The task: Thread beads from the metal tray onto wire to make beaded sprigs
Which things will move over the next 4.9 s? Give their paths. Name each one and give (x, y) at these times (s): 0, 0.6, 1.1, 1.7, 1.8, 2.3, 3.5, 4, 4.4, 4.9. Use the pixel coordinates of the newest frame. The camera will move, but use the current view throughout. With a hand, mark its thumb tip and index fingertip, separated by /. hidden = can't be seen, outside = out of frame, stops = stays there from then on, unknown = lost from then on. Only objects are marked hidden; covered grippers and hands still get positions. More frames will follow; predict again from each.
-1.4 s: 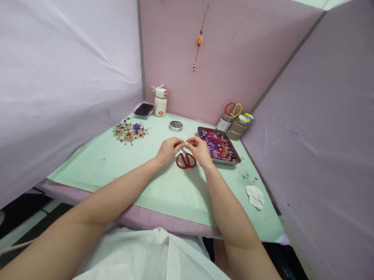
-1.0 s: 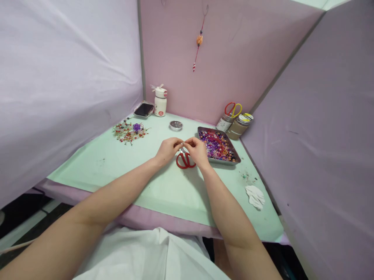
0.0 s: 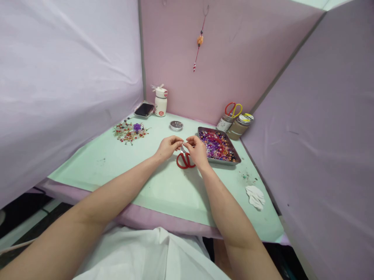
right hand: (185, 142)/(186, 141) (184, 144)/(184, 145) (182, 145)/(182, 146) (182, 148)/(182, 148) (182, 147)/(181, 146) (182, 146)/(181, 149) (189, 140)/(188, 143) (185, 142)/(185, 143) stops

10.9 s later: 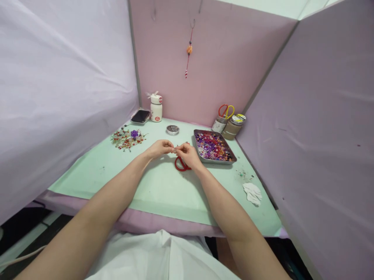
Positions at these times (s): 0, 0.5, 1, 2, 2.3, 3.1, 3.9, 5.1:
left hand: (175, 150)/(173, 149) (176, 148)/(174, 147) (178, 146)/(178, 146) (176, 145)/(174, 142) (173, 147)/(174, 145) (177, 147)/(174, 146) (180, 145)/(178, 141) (183, 148)/(182, 146)
right hand: (175, 150)/(177, 151) (176, 149)/(178, 150) (179, 146)/(180, 148) (178, 147)/(179, 147) (178, 147)/(178, 148) (178, 148)/(178, 147) (180, 144)/(179, 145) (183, 143)/(183, 145)

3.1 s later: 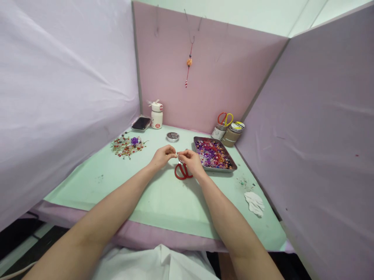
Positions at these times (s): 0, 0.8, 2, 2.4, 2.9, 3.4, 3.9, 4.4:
left hand: (178, 156)/(175, 154) (180, 153)/(178, 149) (183, 156)/(182, 154) (184, 157)/(183, 156) (184, 158)/(184, 157) (182, 154)/(180, 154) stops

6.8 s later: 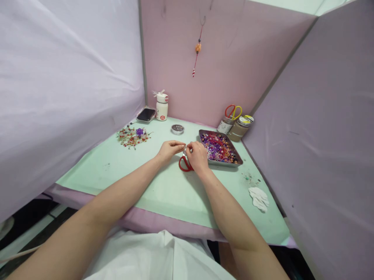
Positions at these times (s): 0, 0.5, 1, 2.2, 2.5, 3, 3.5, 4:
right hand: (188, 147)/(186, 150) (188, 146)/(185, 148) (188, 146)/(185, 148) (189, 146)/(187, 144) (189, 146)/(187, 144) stops

